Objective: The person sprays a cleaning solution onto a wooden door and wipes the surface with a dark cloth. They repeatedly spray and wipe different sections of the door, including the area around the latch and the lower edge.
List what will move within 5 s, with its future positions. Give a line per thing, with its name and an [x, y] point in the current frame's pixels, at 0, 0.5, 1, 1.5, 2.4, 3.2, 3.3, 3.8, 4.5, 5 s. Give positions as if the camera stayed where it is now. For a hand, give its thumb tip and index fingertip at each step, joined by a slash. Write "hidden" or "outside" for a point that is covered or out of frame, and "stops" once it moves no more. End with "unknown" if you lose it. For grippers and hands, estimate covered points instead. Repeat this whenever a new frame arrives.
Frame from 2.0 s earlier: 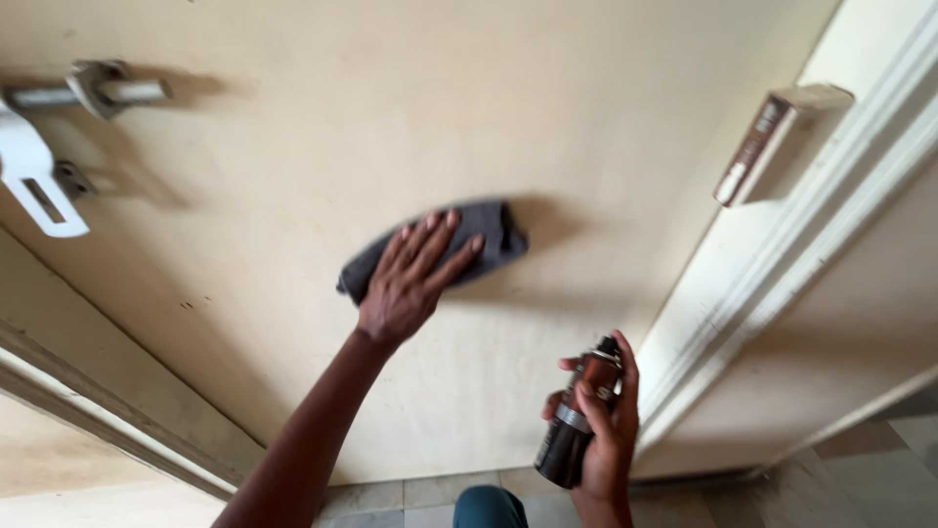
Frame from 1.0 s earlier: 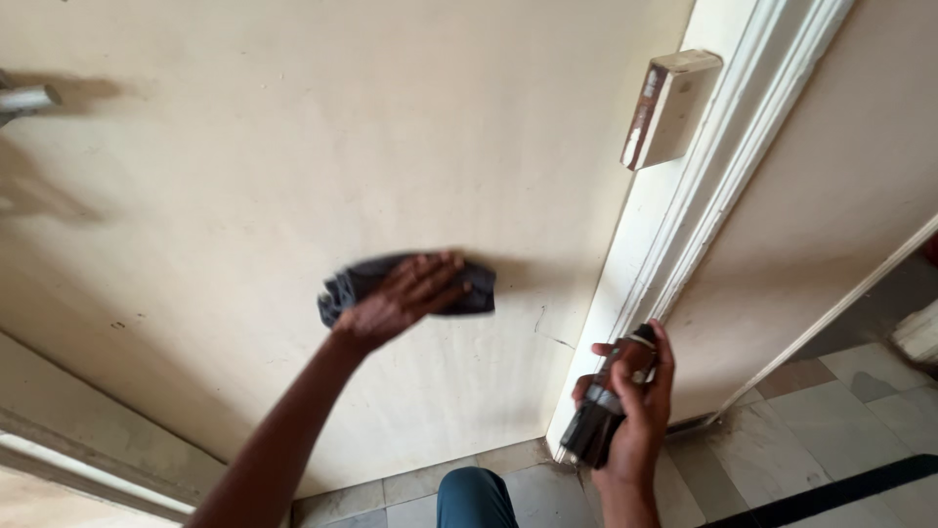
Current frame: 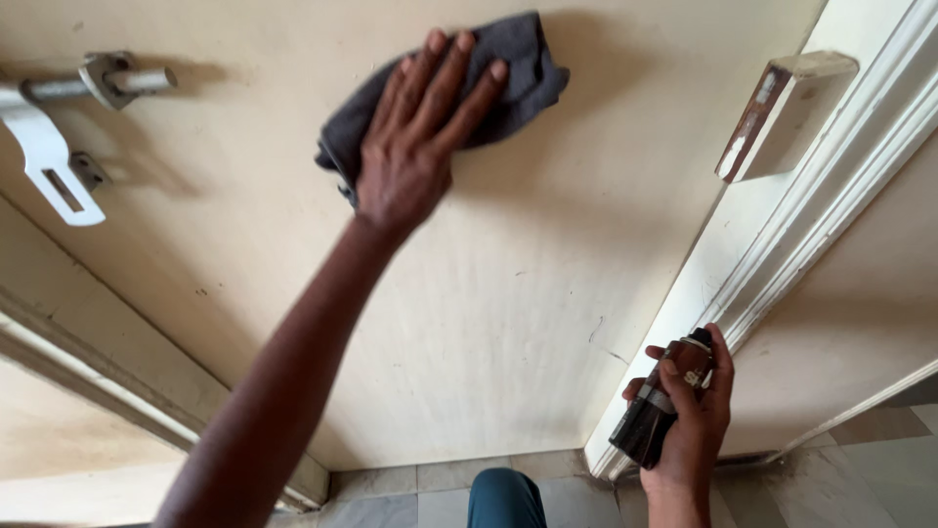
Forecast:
dark gray cloth: [440, 95] [479, 266] [483, 252] [525, 141] [560, 153] [601, 251] [612, 227] [646, 249] [619, 322] [574, 227]
brown spray can: [663, 399] [663, 394] [697, 363] [679, 386] [676, 403] [685, 411] [696, 412] [711, 411] [699, 423] [707, 428]
left hand: [412, 121]/[492, 80] [495, 279]/[545, 275] [484, 260]/[541, 253] [518, 157]/[594, 129] [544, 169]/[623, 154] [617, 250]/[692, 243] [618, 236]/[693, 222] [644, 258]/[717, 240] [645, 356]/[669, 321] [572, 232]/[627, 217]
right hand: [665, 360]/[708, 326] [668, 359]/[710, 319] [702, 329]/[752, 289] [685, 346]/[725, 309] [681, 368]/[723, 334] [695, 375]/[739, 347] [700, 378]/[744, 351] [727, 376]/[771, 355] [710, 389]/[750, 370] [716, 396]/[757, 383]

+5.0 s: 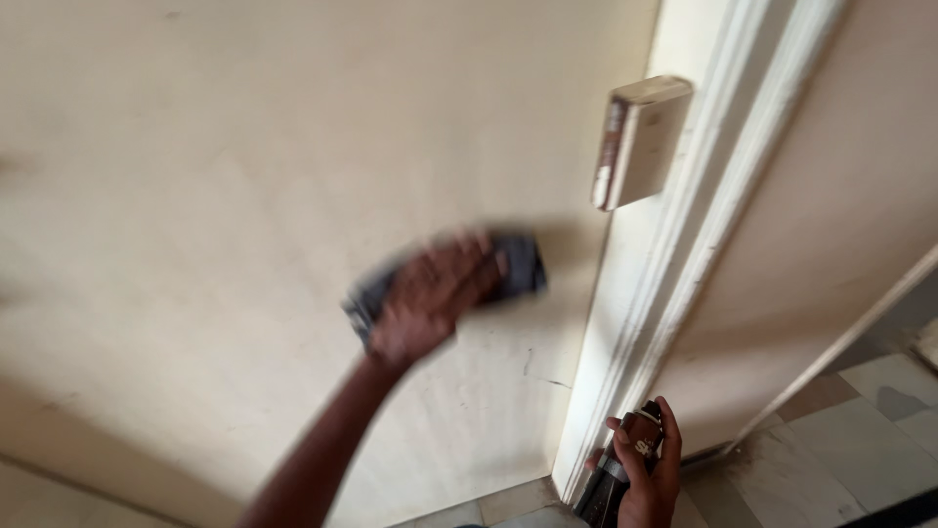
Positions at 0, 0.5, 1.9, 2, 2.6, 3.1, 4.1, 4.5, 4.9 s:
dark gray cloth: [446, 279] [406, 310] [335, 388] [288, 340] [260, 425] [169, 363] [203, 452] [113, 379] [176, 434]
brown spray can: [621, 463] [511, 455] [497, 503] [513, 509] [450, 525] outside outside [368, 455] [366, 494]
left hand: [445, 284]/[495, 260] [415, 318]/[464, 304] [364, 388]/[402, 371] [304, 341]/[346, 316] [287, 425]/[314, 399] [156, 387]/[200, 333] [199, 461]/[247, 418] [113, 416]/[132, 357] [183, 460]/[165, 410]
right hand: [621, 429]/[660, 402] [508, 420]/[542, 371] [485, 470]/[514, 417] [500, 470]/[526, 419] [435, 485]/[463, 418] [370, 500]/[404, 422] [353, 511]/[385, 436] [344, 427]/[392, 358] [353, 451]/[386, 396]

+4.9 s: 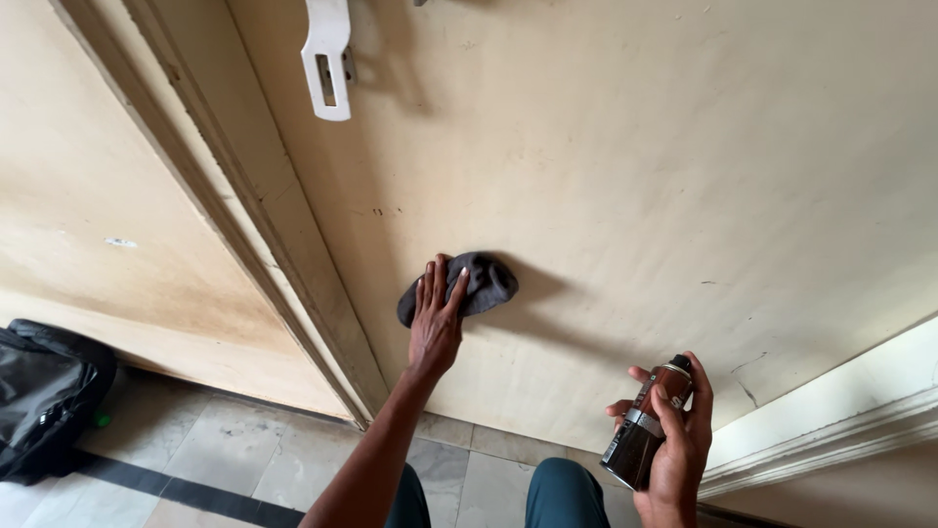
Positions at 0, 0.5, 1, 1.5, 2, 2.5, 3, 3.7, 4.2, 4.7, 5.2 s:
dark gray cloth: [459, 287] [448, 242] [369, 194] [367, 198] [426, 263] [339, 233] [314, 187] [316, 217] [303, 161] [360, 258] [433, 281]
brown spray can: [646, 424] [629, 429] [621, 426] [580, 408] [577, 423] [568, 412] [569, 409] [486, 162] [476, 150] [475, 157] [472, 163]
left hand: [452, 309]/[463, 266] [435, 258]/[464, 221] [380, 218]/[343, 174] [385, 209]/[338, 176] [413, 281]/[415, 230] [348, 231]/[302, 201] [325, 196]/[273, 152] [322, 231]/[288, 192] [308, 184]/[263, 127] [362, 267]/[340, 232] [424, 298]/[427, 255]
right hand: [661, 385]/[688, 352] [638, 387]/[666, 351] [628, 384]/[662, 348] [582, 373]/[610, 322] [575, 387]/[604, 339] [566, 380]/[595, 336] [563, 379]/[594, 332] [459, 190]/[421, 119] [455, 177]/[421, 101] [451, 180]/[421, 113] [444, 180]/[420, 117]

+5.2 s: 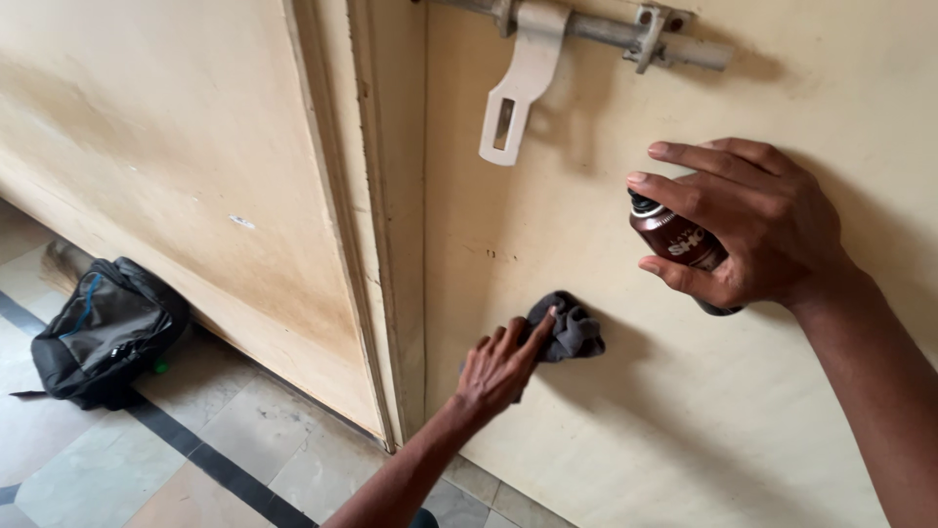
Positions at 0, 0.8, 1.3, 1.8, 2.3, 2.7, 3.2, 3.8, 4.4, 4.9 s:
dark gray cloth: [548, 337] [488, 292] [507, 310] [506, 310] [506, 312] [496, 270] [522, 293] [525, 290] [590, 249] [605, 295]
brown spray can: [684, 248] [685, 248] [688, 249] [683, 253] [681, 249] [681, 250] [683, 247] [862, 371] [864, 380] [866, 379]
left hand: [530, 351]/[551, 310] [494, 300]/[473, 255] [511, 319]/[491, 273] [508, 322]/[489, 275] [501, 324]/[486, 281] [494, 287]/[478, 239] [521, 312]/[507, 265] [532, 306]/[507, 261] [583, 279]/[561, 218] [587, 315]/[585, 254]
right hand: [639, 256]/[637, 184] [638, 257]/[639, 188] [644, 256]/[644, 189] [636, 258]/[638, 190] [635, 254]/[642, 189] [637, 255]/[641, 189] [639, 252]/[640, 182] [801, 356]/[843, 297] [814, 371]/[842, 306] [814, 372]/[842, 303]

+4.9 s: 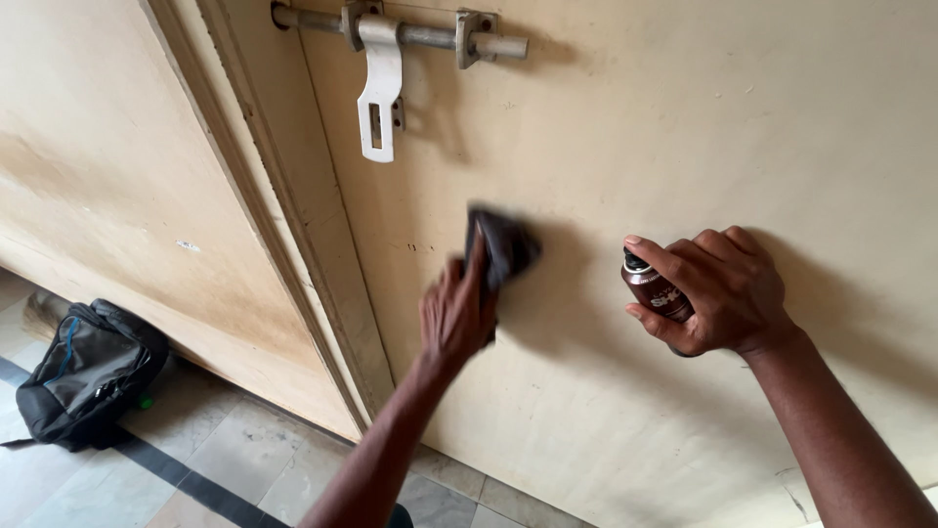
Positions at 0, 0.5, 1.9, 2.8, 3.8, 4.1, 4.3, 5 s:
dark gray cloth: [498, 264] [504, 326] [506, 298] [443, 299] [546, 283] [570, 259] [547, 346] [585, 336]
brown spray can: [660, 295] [657, 293] [653, 292] [654, 292] [633, 482] [709, 497] [720, 513] outside
left hand: [488, 283]/[474, 230] [495, 347]/[506, 298] [505, 308]/[484, 261] [444, 311]/[424, 269] [545, 288]/[568, 250] [563, 274]/[582, 230] [550, 349]/[583, 330] [587, 320]/[644, 321]
right hand: [630, 296]/[633, 237] [631, 297]/[632, 242] [625, 294]/[628, 241] [626, 293]/[632, 241] [642, 451]/[693, 422] [739, 475]/[788, 454] [746, 492]/[796, 464] [782, 512]/[844, 495]

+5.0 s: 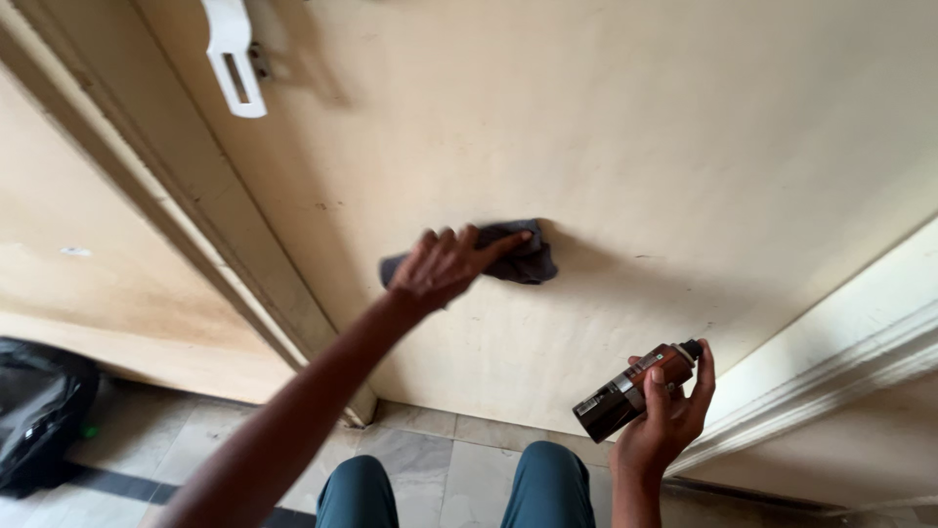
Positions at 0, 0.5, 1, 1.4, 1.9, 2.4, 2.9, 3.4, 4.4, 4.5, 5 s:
dark gray cloth: [481, 255] [558, 239] [591, 133] [557, 330] [612, 289] [572, 212] [457, 213] [431, 314] [387, 279] [353, 260] [366, 287]
brown spray can: [635, 392] [646, 405] [670, 417] [667, 429] [717, 433] [713, 439] [747, 454] [662, 440] [555, 375] [546, 358] [509, 345]
left hand: [483, 242]/[527, 230] [557, 250]/[596, 211] [585, 147]/[611, 85] [548, 311]/[595, 301] [598, 290]/[644, 261] [561, 226]/[587, 172] [455, 216]/[444, 171] [433, 324]/[441, 276] [389, 274]/[371, 238] [357, 258]/[325, 217] [361, 283]/[341, 239]
right hand: [656, 367]/[706, 343] [675, 382]/[715, 359] [702, 394]/[746, 370] [694, 404]/[733, 376] [747, 412]/[796, 398] [741, 414]/[765, 401] [781, 429]/[808, 413] [676, 412]/[708, 386] [555, 347]/[592, 316] [542, 332]/[579, 289] [503, 324]/[534, 281]

